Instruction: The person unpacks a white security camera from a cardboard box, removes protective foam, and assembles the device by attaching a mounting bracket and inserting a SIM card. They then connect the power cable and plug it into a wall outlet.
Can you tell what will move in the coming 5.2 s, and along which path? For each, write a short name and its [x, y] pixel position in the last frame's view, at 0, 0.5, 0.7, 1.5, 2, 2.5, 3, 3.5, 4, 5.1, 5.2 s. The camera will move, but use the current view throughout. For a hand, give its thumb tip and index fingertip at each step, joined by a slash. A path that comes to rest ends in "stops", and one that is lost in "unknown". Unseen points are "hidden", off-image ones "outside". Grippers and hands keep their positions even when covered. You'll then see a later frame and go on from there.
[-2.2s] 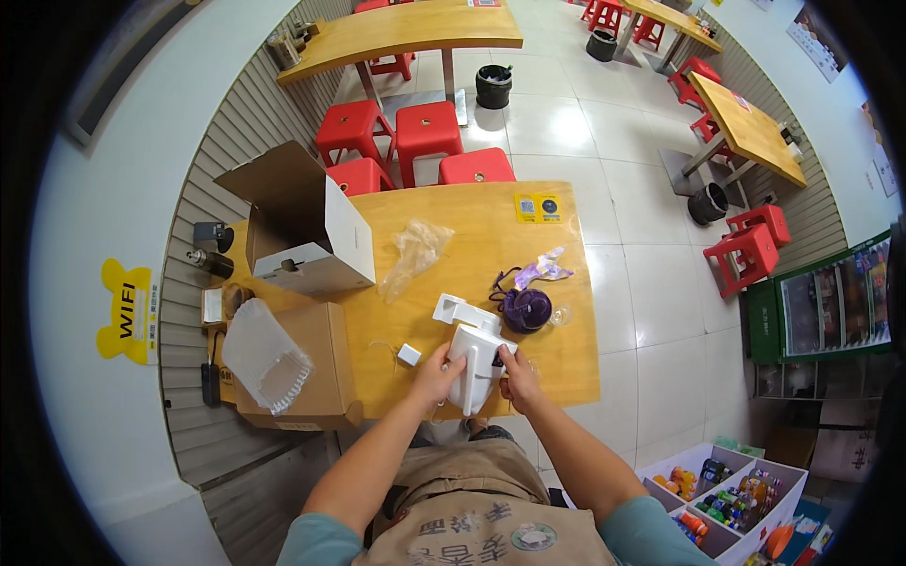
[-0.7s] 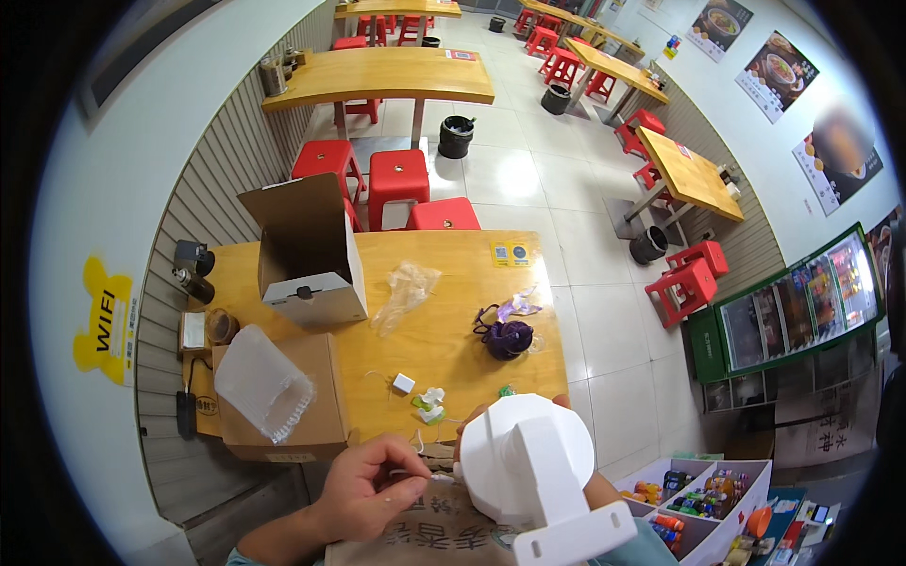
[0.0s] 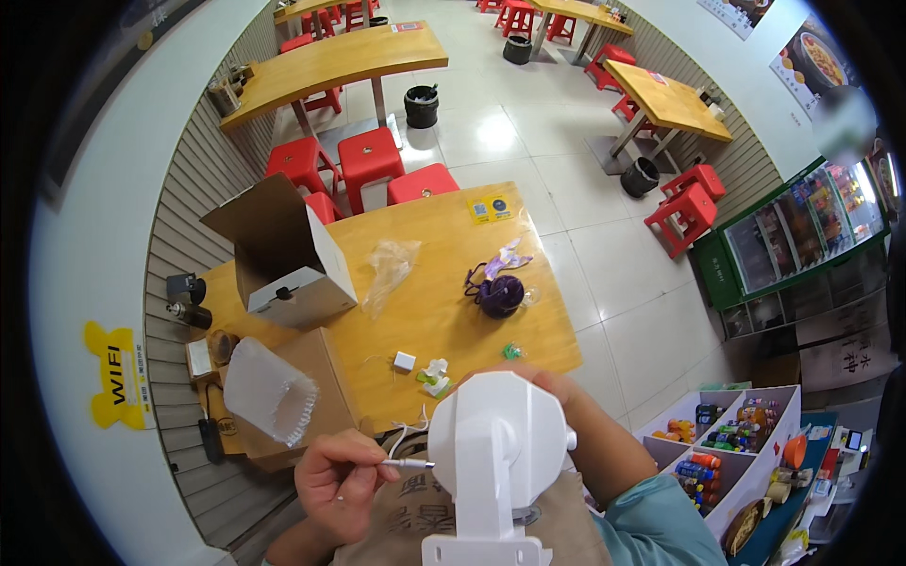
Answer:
white security camera: [498, 446] [510, 443] [506, 452] [475, 421] [430, 382] [418, 383] [421, 371] [425, 374] [374, 346] [415, 356] [424, 363]
white power cable: [401, 446] [397, 457] [403, 446] [377, 412] hidden hidden hidden hidden [406, 423] hidden hidden
left hand: [368, 462]/[366, 456] [390, 508]/[369, 488] [410, 509]/[386, 471] [407, 428]/[408, 399] [358, 392]/[381, 391] [348, 391]/[377, 393] [351, 383]/[377, 383] [362, 387]/[385, 387] [335, 385]/[365, 378] [373, 417]/[388, 395] [376, 418]/[393, 399]
right hand: [506, 401]/[462, 382] [523, 420]/[475, 394] [539, 417]/[469, 398] [509, 374]/[477, 378] [502, 417]/[510, 332] [509, 394]/[496, 335] [476, 394]/[503, 348] [507, 363]/[507, 332] [490, 357]/[475, 331] [427, 373]/[420, 336] [444, 363]/[428, 330]

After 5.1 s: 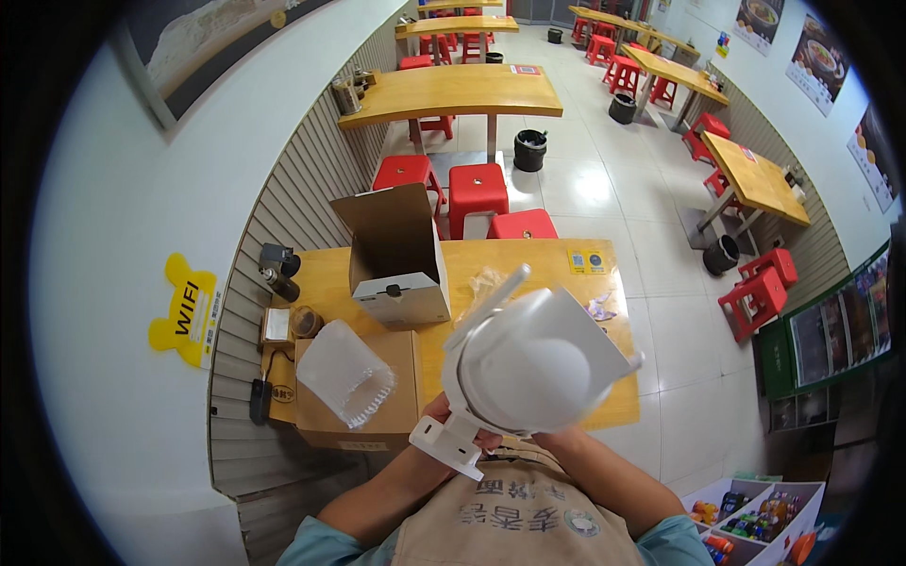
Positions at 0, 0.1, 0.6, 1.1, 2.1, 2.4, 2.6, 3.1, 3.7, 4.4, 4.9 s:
white security camera: [521, 368] [525, 376] [524, 407] [539, 435] [581, 404] [582, 405] [583, 407] [577, 411] [576, 415] [584, 418] [587, 421]
left hand: [469, 412]/[486, 397] [469, 414]/[487, 402] [458, 391]/[490, 376] [487, 375]/[504, 378] [515, 379]/[510, 384] [517, 379]/[514, 387] [518, 379]/[515, 390] [514, 372]/[513, 383] [518, 381]/[509, 387] [524, 382]/[512, 388] [527, 385]/[517, 391]
right hand: [522, 386]/[519, 355] [540, 381]/[528, 352] [625, 332]/[567, 375] [578, 401]/[540, 382] [631, 367]/[587, 369] [632, 370]/[589, 370] [633, 372]/[593, 370] [628, 376]/[591, 373] [631, 389]/[592, 380] [646, 391]/[596, 381] [620, 377]/[575, 342]

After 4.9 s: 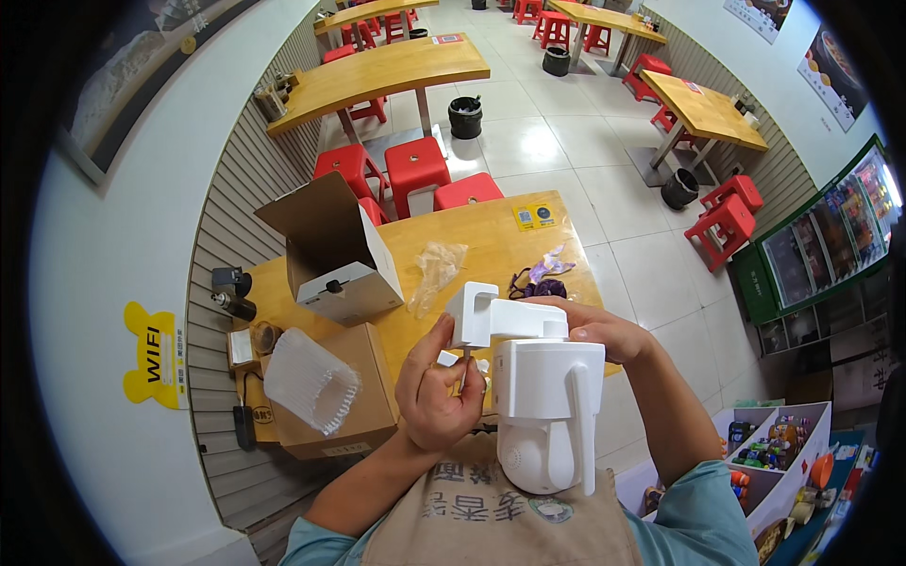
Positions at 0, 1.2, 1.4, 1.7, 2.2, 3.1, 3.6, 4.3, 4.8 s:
white security camera: [545, 391] [509, 379] [432, 378] [319, 445] [324, 470] [359, 448] [349, 450] [356, 451] [364, 449]
white power cable: [467, 359] [589, 314] [593, 304] [407, 407] [374, 418] [430, 364] [422, 366] [412, 369] [411, 377]
white USB power adapter: [447, 359] [447, 359] [447, 359] [447, 359] [444, 355] [369, 316] [346, 309] stops
left hand: [471, 362]/[459, 370] [390, 372]/[401, 303] [310, 366]/[329, 309] [221, 409]/[243, 355] [253, 402]/[287, 382] [288, 366]/[365, 300] [275, 371]/[346, 292] [283, 379]/[352, 293] [290, 379]/[357, 298]
right hand: [572, 336]/[520, 304] [623, 250]/[556, 269] [605, 277]/[572, 272] [542, 347]/[541, 348] [443, 368]/[454, 351] [422, 317]/[415, 292] [419, 335]/[410, 315] [386, 310]/[407, 311] [383, 311]/[401, 317]

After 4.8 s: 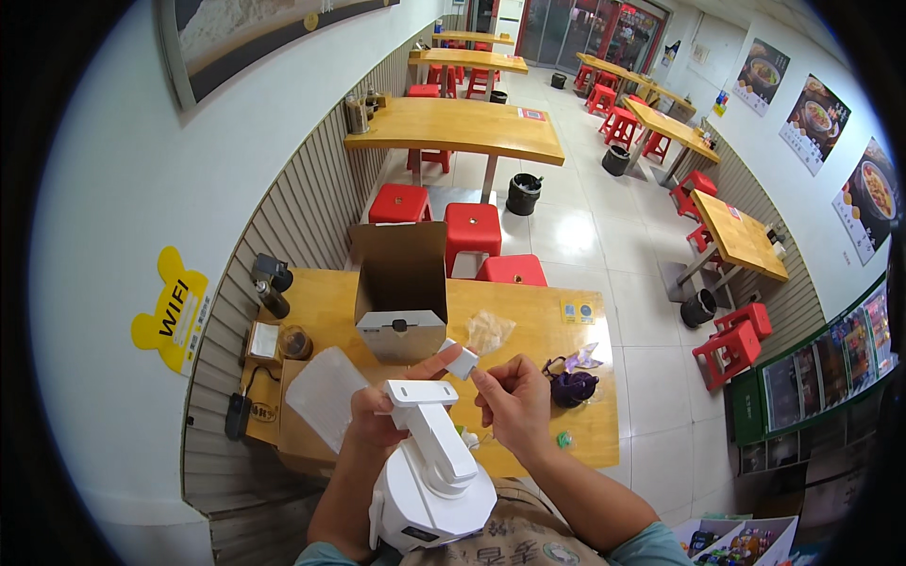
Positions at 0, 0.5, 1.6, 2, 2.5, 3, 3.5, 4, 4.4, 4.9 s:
white security camera: [433, 487] [430, 482] [436, 481] [433, 481] [437, 482] [439, 480] [442, 476] [448, 474] [448, 474] [449, 482]
white power cable: [488, 432] [483, 376] [487, 380] [494, 382] [493, 425] [495, 427] [493, 428] [503, 421] stops
white USB power adapter: [459, 359] [457, 356] [462, 359] [459, 356] [461, 356] [461, 354] [460, 350] [489, 356] stops
left hand: [381, 409]/[455, 351] [377, 400]/[447, 352] [384, 395]/[457, 354] [381, 399]/[452, 345] [380, 402]/[453, 349] [385, 399]/[458, 350] [391, 396]/[465, 352] [405, 393]/[467, 346] [407, 396]/[469, 343] [408, 407]/[470, 347]
right hand: [480, 370]/[491, 379] [488, 385]/[491, 384] [497, 389]/[496, 389] [494, 387]/[501, 382] [493, 370]/[494, 378] [491, 366]/[493, 373] [487, 363]/[489, 367] [502, 368]/[488, 344] [511, 361]/[521, 364] [508, 372]/[519, 375]

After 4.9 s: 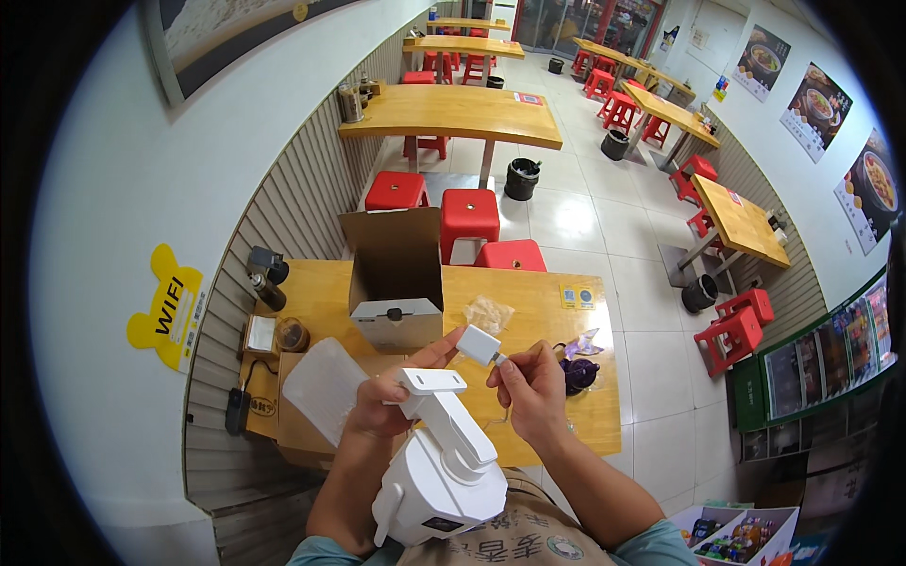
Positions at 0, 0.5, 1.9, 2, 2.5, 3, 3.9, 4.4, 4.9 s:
white security camera: [442, 478] [440, 478] [502, 380] [501, 382] [493, 389] [483, 389] stops
white power cable: [504, 413] [494, 417] [664, 430] [670, 415] [624, 430] [523, 464] [407, 528] [393, 557] [398, 536]
white USB power adapter: [478, 345] [472, 347] [824, 319] [793, 321] [647, 383] [567, 425] [343, 545] outside [348, 545]
left hand: [398, 401]/[463, 336] [387, 399]/[452, 340] [499, 379]/[484, 349] [499, 381]/[483, 355] [463, 359]/[442, 363] [447, 371]/[426, 377] [343, 543]/[358, 534] outside/[341, 565] [344, 543]/[354, 540]
right hand: [503, 362]/[515, 364] [495, 357]/[506, 358] [816, 347]/[813, 340] [799, 341]/[793, 342] [668, 388]/[649, 384] [584, 426]/[571, 425] [402, 555]/[388, 539] [404, 563]/[401, 553] [382, 505]/[380, 494]

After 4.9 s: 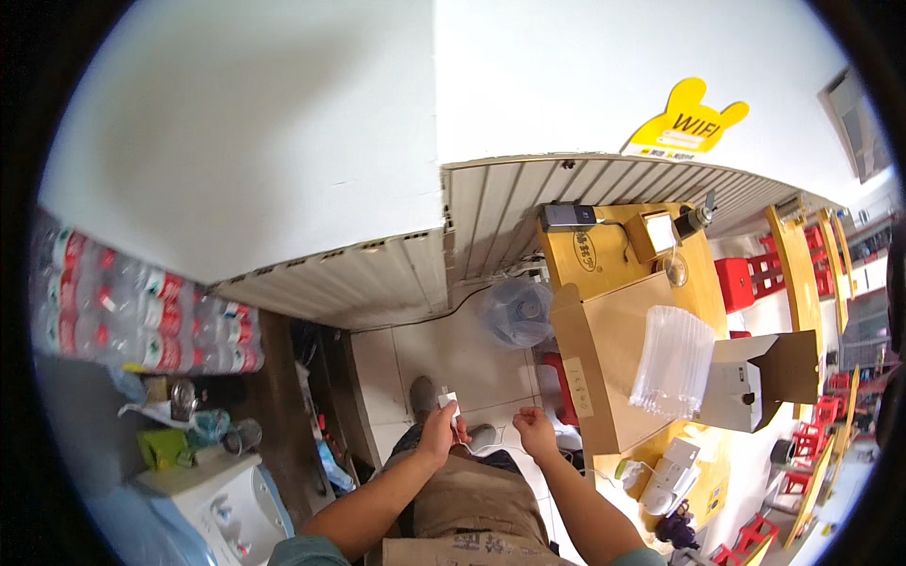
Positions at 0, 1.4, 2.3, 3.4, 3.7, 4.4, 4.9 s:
white power cable: [481, 453] [586, 474] [576, 471] [641, 471] stops
white USB power adapter: [449, 405] [525, 276] [525, 270] hidden hidden hidden hidden
large translucent blue water jug: [518, 313] [516, 350] [514, 351] [524, 385] stops
left hand: [452, 402]/[459, 409] [531, 279]/[528, 282] [531, 269]/[531, 276] [483, 422]/[482, 413] [482, 438]/[476, 427] [616, 465]/[612, 460] [546, 481]/[541, 477]
right hand: [512, 421]/[519, 411] [517, 361]/[533, 352] [514, 366]/[530, 356] [489, 556]/[486, 557] [499, 563]/[501, 559] outside/[583, 564] outside

